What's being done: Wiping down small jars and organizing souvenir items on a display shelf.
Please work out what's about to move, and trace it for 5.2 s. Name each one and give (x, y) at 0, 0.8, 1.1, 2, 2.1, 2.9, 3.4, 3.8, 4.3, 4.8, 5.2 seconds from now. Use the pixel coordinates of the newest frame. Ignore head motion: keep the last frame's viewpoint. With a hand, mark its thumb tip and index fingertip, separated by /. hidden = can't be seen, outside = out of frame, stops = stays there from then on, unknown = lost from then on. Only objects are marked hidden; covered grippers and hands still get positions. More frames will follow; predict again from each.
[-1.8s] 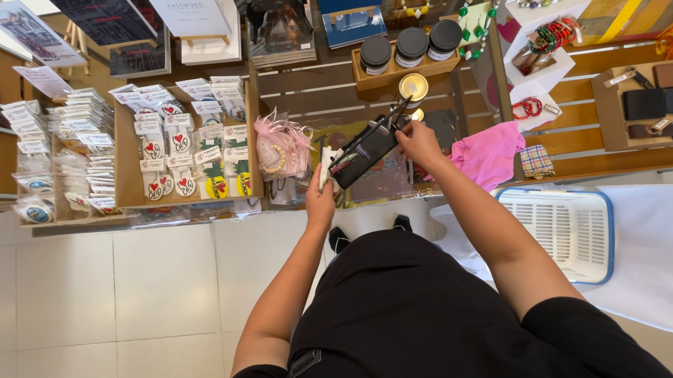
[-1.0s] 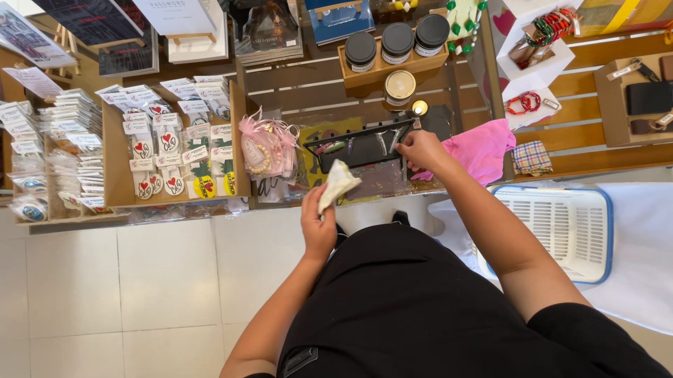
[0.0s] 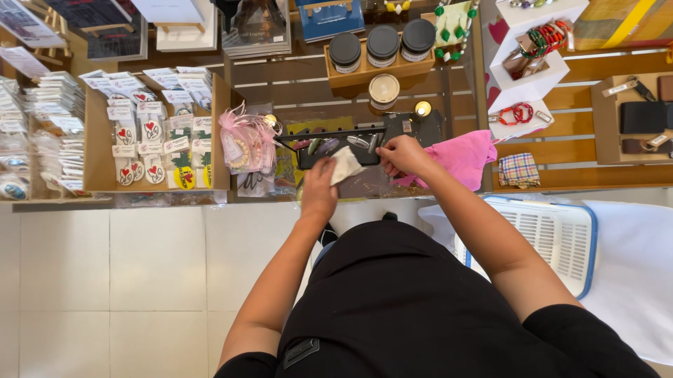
black keychain display rack: (334, 146) (325, 146) (320, 140) (312, 137) (314, 139) (321, 139) (323, 135) (325, 137) (323, 134) (327, 132) (331, 131)
white wiping cloth: (345, 165) (326, 160) (330, 160) (314, 184) (312, 184) (285, 186) (283, 182) (302, 184) (358, 154) (305, 171) (305, 157)
left hand: (332, 187)/(335, 161) (316, 175)/(318, 152) (318, 175)/(321, 151) (307, 200)/(305, 182) (305, 200)/(302, 182) (288, 195)/(281, 180) (284, 195)/(276, 178) (296, 200)/(300, 182) (351, 172)/(354, 151) (301, 190)/(294, 172) (309, 174)/(297, 161)
right hand: (380, 152)/(382, 162) (365, 175)/(366, 184) (352, 180)/(355, 187) (338, 147)/(345, 153) (337, 150)/(346, 156) (330, 162)/(329, 172) (338, 159)/(337, 164) (371, 137)/(375, 134) stops

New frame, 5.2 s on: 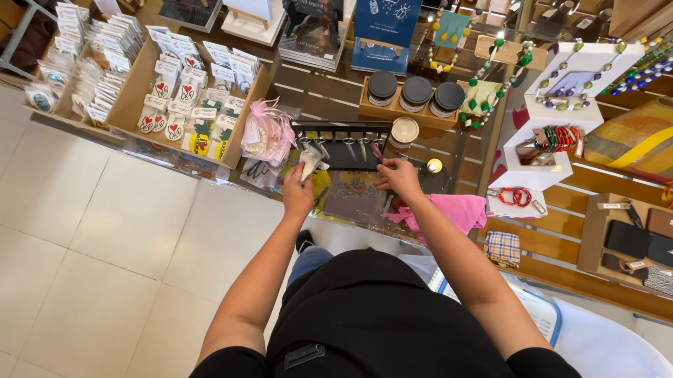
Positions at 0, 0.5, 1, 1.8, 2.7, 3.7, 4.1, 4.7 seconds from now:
black keychain display rack: (343, 145) (344, 138) (339, 135) (320, 121) stops
white wiping cloth: (311, 161) (309, 156) (315, 161) (299, 157) (266, 141) (281, 128) (286, 161) (259, 91)
left hand: (310, 177)/(303, 162) (307, 168)/(303, 151) (305, 175)/(308, 158) (288, 169)/(292, 150) (260, 151)/(264, 127) (277, 149)/(280, 124) (275, 175)/(285, 157) (248, 107)/(255, 81)
right hand: (379, 165)/(384, 164) (380, 164)/(387, 165) (375, 164)/(382, 164) (328, 180)/(334, 177) (293, 144)/(313, 125) (292, 147)/(288, 136) (299, 145)/(301, 133) (306, 152)/(311, 144)

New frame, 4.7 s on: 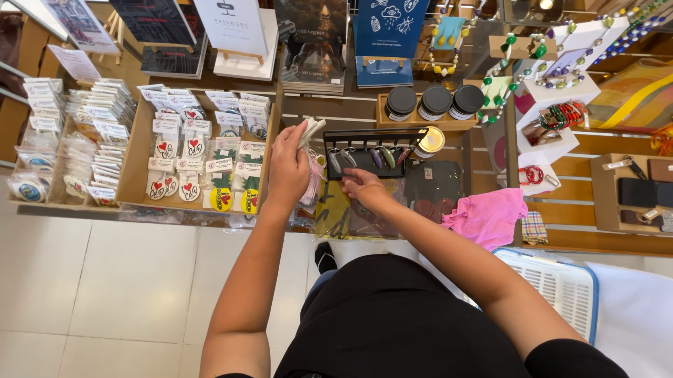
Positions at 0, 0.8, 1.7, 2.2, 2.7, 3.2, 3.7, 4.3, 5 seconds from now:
white wiping cloth: (311, 131) (324, 137) (318, 153) (328, 174) (333, 182) (332, 181) (348, 157) (372, 187) (401, 208)
round purple-gray keychain: (348, 159) (348, 159) (348, 159) (348, 159) (352, 160) (354, 169) (359, 188) (402, 200) (422, 209)
left hand: (301, 150)/(306, 122) (316, 158)/(327, 135) (313, 167)/(317, 145) (318, 184)/(326, 167) (322, 191)/(334, 176) (322, 189)/(332, 174) (339, 184)/(346, 161) (365, 201)/(363, 170) (400, 217)/(392, 194)
right hand: (348, 181)/(346, 171) (392, 157)/(389, 145) (369, 173)/(362, 167) (356, 167)/(357, 154) (354, 154)/(352, 149) (353, 159)/(351, 158) (373, 171)/(367, 171) (406, 173)/(399, 176) (409, 192)/(403, 191)

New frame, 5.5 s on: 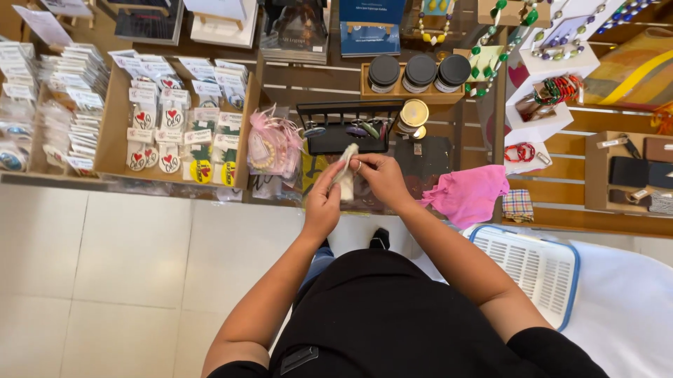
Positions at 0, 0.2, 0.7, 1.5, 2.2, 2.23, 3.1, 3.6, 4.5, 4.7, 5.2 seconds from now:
white wiping cloth: (346, 173) (314, 175) (281, 171) (283, 179) (296, 185) (296, 185) (286, 175) (288, 173) (318, 150) (317, 160) (318, 173)
round purple-gray keychain: (355, 178) (338, 165) (324, 153) (317, 144) (325, 138) (325, 138) hidden hidden hidden hidden hidden
round blue keychain: hidden hidden hidden hidden hidden hidden (311, 138) (311, 150) (337, 161) (331, 154) (326, 177)
left hand: (338, 185)/(346, 161) (303, 187)/(313, 166) (267, 183)/(278, 163) (271, 193)/(281, 172) (284, 198)/(293, 177) (284, 198)/(293, 177) (274, 190)/(282, 167) (276, 188)/(286, 165) (307, 174)/(324, 162) (303, 183)/(320, 171) (311, 176)/(311, 153)
right hand: (351, 166)/(351, 162) (335, 144)/(335, 142) (328, 136)/(328, 135) (319, 134)/(326, 126) (335, 146)/(336, 131) (336, 147)/(337, 131) (311, 142)/(313, 128) (308, 140)/(303, 137) (345, 142)/(337, 141) (354, 134)/(342, 135) (332, 148)/(322, 149)

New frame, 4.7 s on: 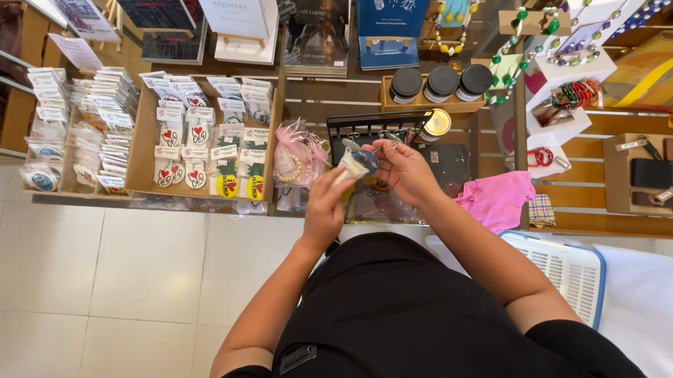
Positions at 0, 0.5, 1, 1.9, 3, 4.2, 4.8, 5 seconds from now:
white wiping cloth: (352, 167) (351, 179) (351, 181) (359, 192) (325, 190) (349, 193) (358, 197) (351, 203)
round blue keychain: (364, 161) (361, 183) (367, 184) (375, 188) (361, 189) hidden hidden hidden
left hand: (338, 189)/(356, 177) (345, 183)/(344, 160) (356, 183)/(350, 160) (357, 183)/(358, 169) (312, 189)/(325, 179) (345, 168)/(347, 168) (350, 168)/(353, 164) (345, 174)/(351, 165)
right hand: (387, 140)/(374, 142) (367, 155)/(356, 156) (368, 160)/(360, 156) (382, 153)/(379, 148) (359, 163)/(354, 156) (351, 179)/(351, 155) (341, 185)/(342, 151) (347, 179)/(345, 153)

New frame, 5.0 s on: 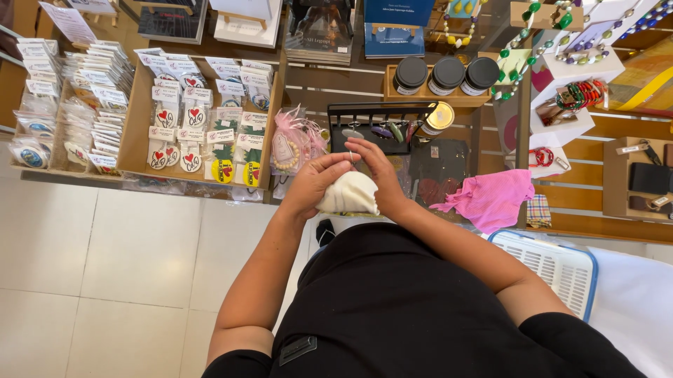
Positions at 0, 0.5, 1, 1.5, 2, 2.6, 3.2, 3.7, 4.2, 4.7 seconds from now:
white wiping cloth: (350, 194) (348, 215) (352, 215) (356, 221) (326, 194) (334, 203) (335, 201) (325, 181) (316, 157) (298, 168)
round blue keychain: hidden hidden hidden (366, 169) (351, 169) hidden hidden hidden (331, 143) (327, 144)
left hand: (345, 164)/(352, 155) (351, 185)/(359, 157) (354, 186)/(359, 147) (360, 196)/(364, 153) (325, 178)/(333, 152) (334, 182)/(342, 179) (339, 182)/(343, 183) (324, 160)/(326, 159) (310, 136)/(315, 124) (295, 146)/(302, 134)
right hand: (348, 169)/(346, 142) (351, 171)/(350, 144) (364, 161)/(376, 133) (369, 146)/(361, 143) (352, 144)/(343, 148) (343, 188)/(337, 189) (343, 189)/(341, 189) (338, 171)/(335, 163) (329, 135)/(330, 130) (333, 126)/(334, 122)

